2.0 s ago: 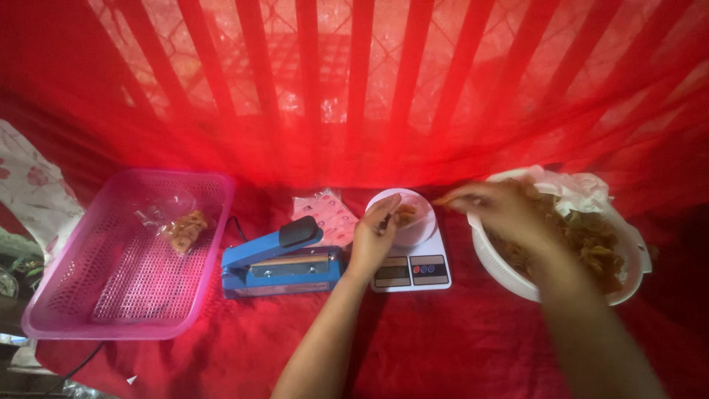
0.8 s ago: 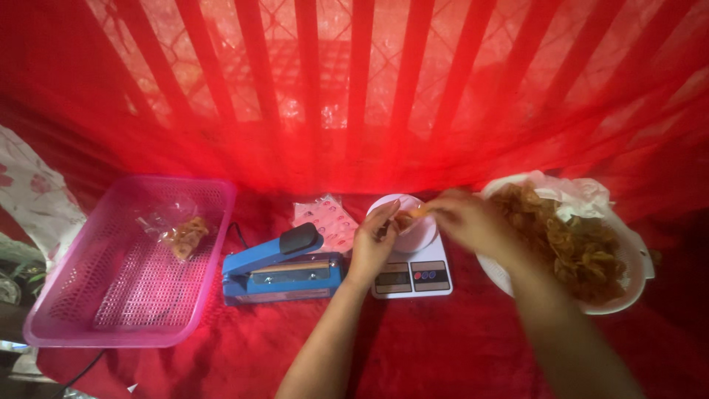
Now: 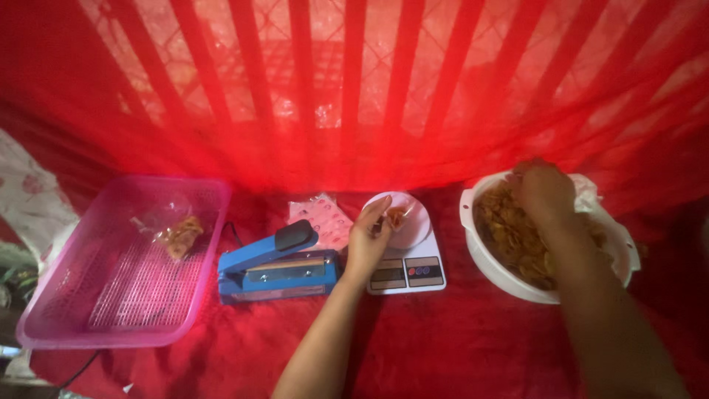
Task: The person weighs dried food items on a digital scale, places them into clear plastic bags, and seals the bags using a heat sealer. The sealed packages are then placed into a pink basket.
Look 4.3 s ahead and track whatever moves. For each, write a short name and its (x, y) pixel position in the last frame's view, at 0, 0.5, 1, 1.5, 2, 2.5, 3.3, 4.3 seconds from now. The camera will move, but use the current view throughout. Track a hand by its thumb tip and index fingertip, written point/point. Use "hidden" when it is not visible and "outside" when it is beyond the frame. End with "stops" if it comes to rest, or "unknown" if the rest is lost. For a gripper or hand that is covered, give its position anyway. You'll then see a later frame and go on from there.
clear plastic bag of dried chips: (399, 217) (400, 218) (399, 218) (395, 218) (399, 225) (399, 228) (408, 230) (401, 226)
left hand: (388, 223)/(390, 198) (389, 223)/(390, 198) (387, 223)/(388, 199) (383, 222)/(385, 198) (390, 228)/(401, 209) (385, 237)/(402, 229) (398, 254)/(410, 244) (390, 225)/(397, 209)
right hand: (508, 180)/(517, 180) (529, 194)/(536, 196) (494, 186)/(492, 184) (404, 205)/(398, 198) (441, 203)/(439, 196) (492, 189)/(490, 179) (513, 209)/(506, 207) (492, 213)/(496, 207)

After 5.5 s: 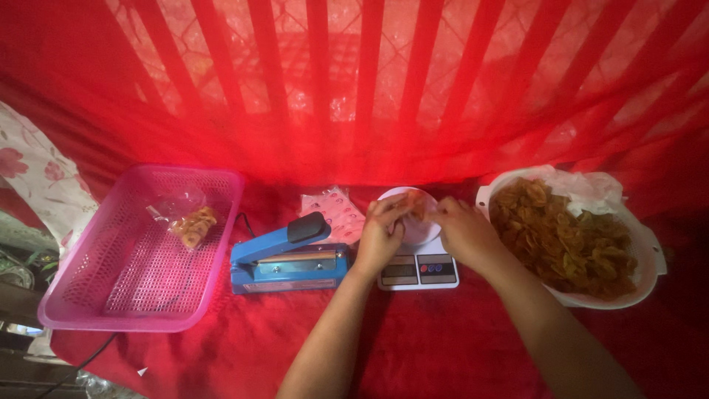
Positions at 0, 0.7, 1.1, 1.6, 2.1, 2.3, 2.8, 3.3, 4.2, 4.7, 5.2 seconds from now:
clear plastic bag of dried chips: (417, 208) (414, 211) (415, 209) (424, 228) (423, 217) (428, 241) (404, 233) stops
left hand: (400, 222)/(413, 204) (393, 223)/(405, 216) (412, 242)/(426, 227) (402, 226)/(405, 213) (408, 229)/(405, 221) (409, 229)/(409, 218) (386, 207)/(375, 187) (382, 207)/(393, 206) stops
right hand: (446, 230)/(428, 213) (550, 183)/(553, 168) (460, 242)/(440, 223) (454, 221)/(461, 223) (456, 222)/(457, 222) (447, 226)/(443, 219) (418, 213)/(413, 205) (422, 209)/(412, 206) stops

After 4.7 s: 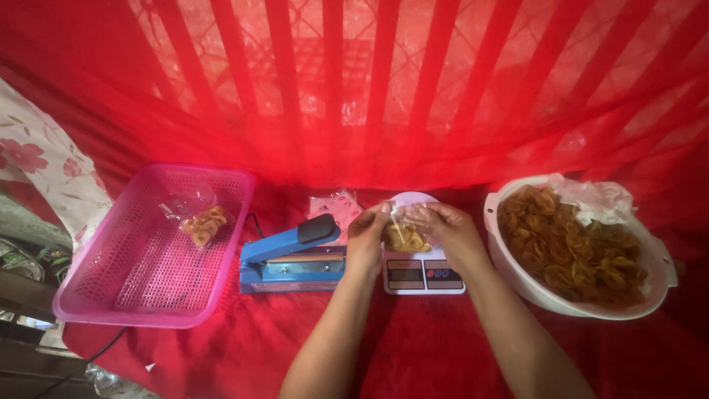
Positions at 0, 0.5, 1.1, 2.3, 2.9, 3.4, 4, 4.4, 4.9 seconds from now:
clear plastic bag of dried chips: (408, 232) (411, 235) (414, 234) (415, 230) (323, 246) (299, 258) (290, 257) (291, 252) (291, 249)
left hand: (384, 209)/(390, 205) (388, 208)/(396, 206) (388, 209)/(393, 209) (389, 211)/(394, 209) (316, 265)/(305, 241) (304, 281)/(292, 260) (289, 277)/(276, 263) (293, 272)/(281, 261) (297, 273)/(281, 265)
right hand: (425, 208)/(413, 206) (429, 209)/(416, 209) (431, 209)/(417, 210) (432, 207)/(422, 204) (316, 243)/(315, 238) (322, 272)/(304, 268) (320, 272)/(296, 271) (324, 273)/(295, 257) (301, 265)/(272, 254)

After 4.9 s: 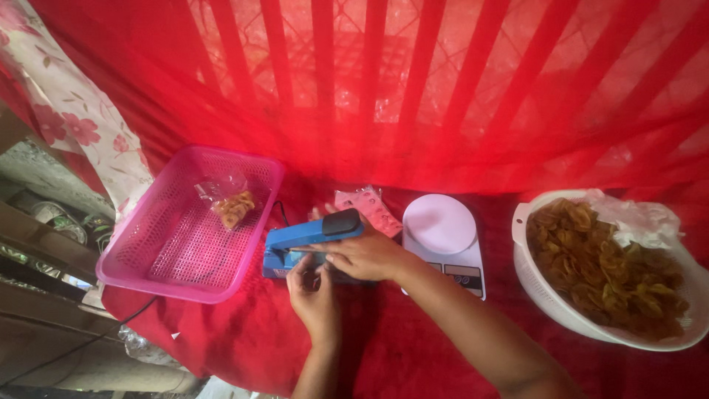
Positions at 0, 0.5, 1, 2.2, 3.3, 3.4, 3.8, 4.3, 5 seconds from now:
clear plastic bag of dried chips: (321, 242) (319, 241) (319, 242) (324, 228) (325, 227) (325, 227) (325, 227) (324, 225) (320, 237)
right hand: (331, 258)/(303, 244) (347, 266)/(324, 240) (358, 268)/(337, 245) (361, 256)/(349, 239) (358, 253)/(348, 240) (358, 252)/(349, 240) (359, 252)/(350, 238) (361, 254)/(348, 238) (344, 239)/(330, 227)

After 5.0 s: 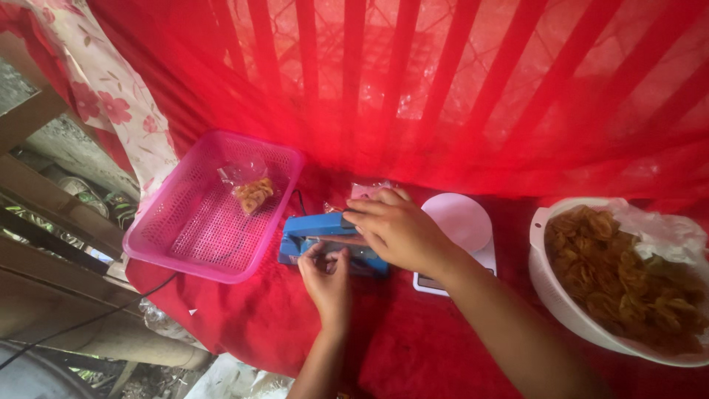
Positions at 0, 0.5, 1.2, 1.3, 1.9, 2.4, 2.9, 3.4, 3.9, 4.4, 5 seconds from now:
clear plastic bag of dried chips: (335, 227) (338, 219) (336, 218) (337, 218) (337, 217) (338, 218) (337, 216) (338, 216) (393, 228) (471, 207) (470, 215)
left hand: (345, 251)/(324, 245) (344, 250)/(321, 247) (336, 248)/(344, 255) (339, 248)/(347, 258) (345, 250)/(350, 257) (347, 251)/(351, 258) (349, 250)/(351, 259) (350, 248)/(354, 256) (393, 235)/(402, 239) (448, 189)/(432, 169) (450, 208)/(455, 201)
right hand: (361, 230)/(348, 217) (374, 251)/(359, 232) (370, 245)/(362, 231) (369, 245)/(361, 230) (371, 245)/(363, 231) (372, 246)/(364, 231) (371, 247)/(363, 232) (372, 241)/(361, 226) (415, 244)/(412, 199) (461, 219)/(455, 203) (462, 215)/(451, 206)

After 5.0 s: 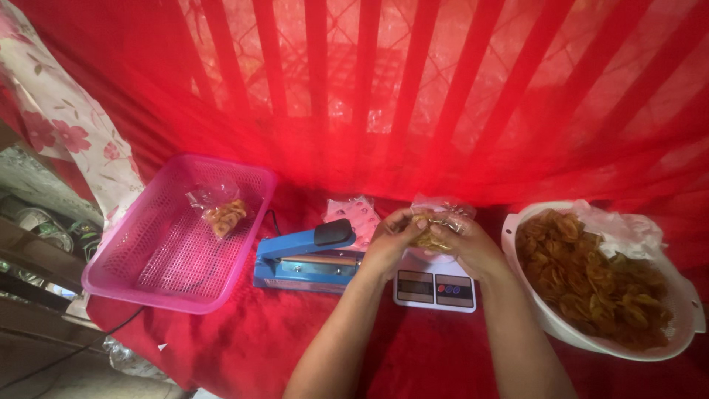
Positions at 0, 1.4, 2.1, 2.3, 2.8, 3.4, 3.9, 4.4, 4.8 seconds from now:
clear plastic bag of dried chips: (439, 228) (225, 222) stops
clear plastic bag: hidden (390, 232) (444, 211) (426, 210) (436, 225) (472, 205) (471, 208) (458, 224) (466, 216)
left hand: (422, 222)/(427, 214) (382, 232)/(387, 214) (415, 218)/(420, 219) (417, 220)/(415, 221) (425, 222)/(418, 218) (469, 208)/(483, 199) (474, 212)/(480, 197) (464, 222)/(473, 201) (461, 222)/(470, 204)
right hand: (435, 228)/(425, 219) (390, 244)/(384, 238) (475, 203)/(469, 200) (468, 206)/(486, 195) (457, 221)/(461, 213) (556, 212)/(578, 212) (496, 195)/(491, 187) (487, 216)/(475, 203) (556, 211)/(563, 211)

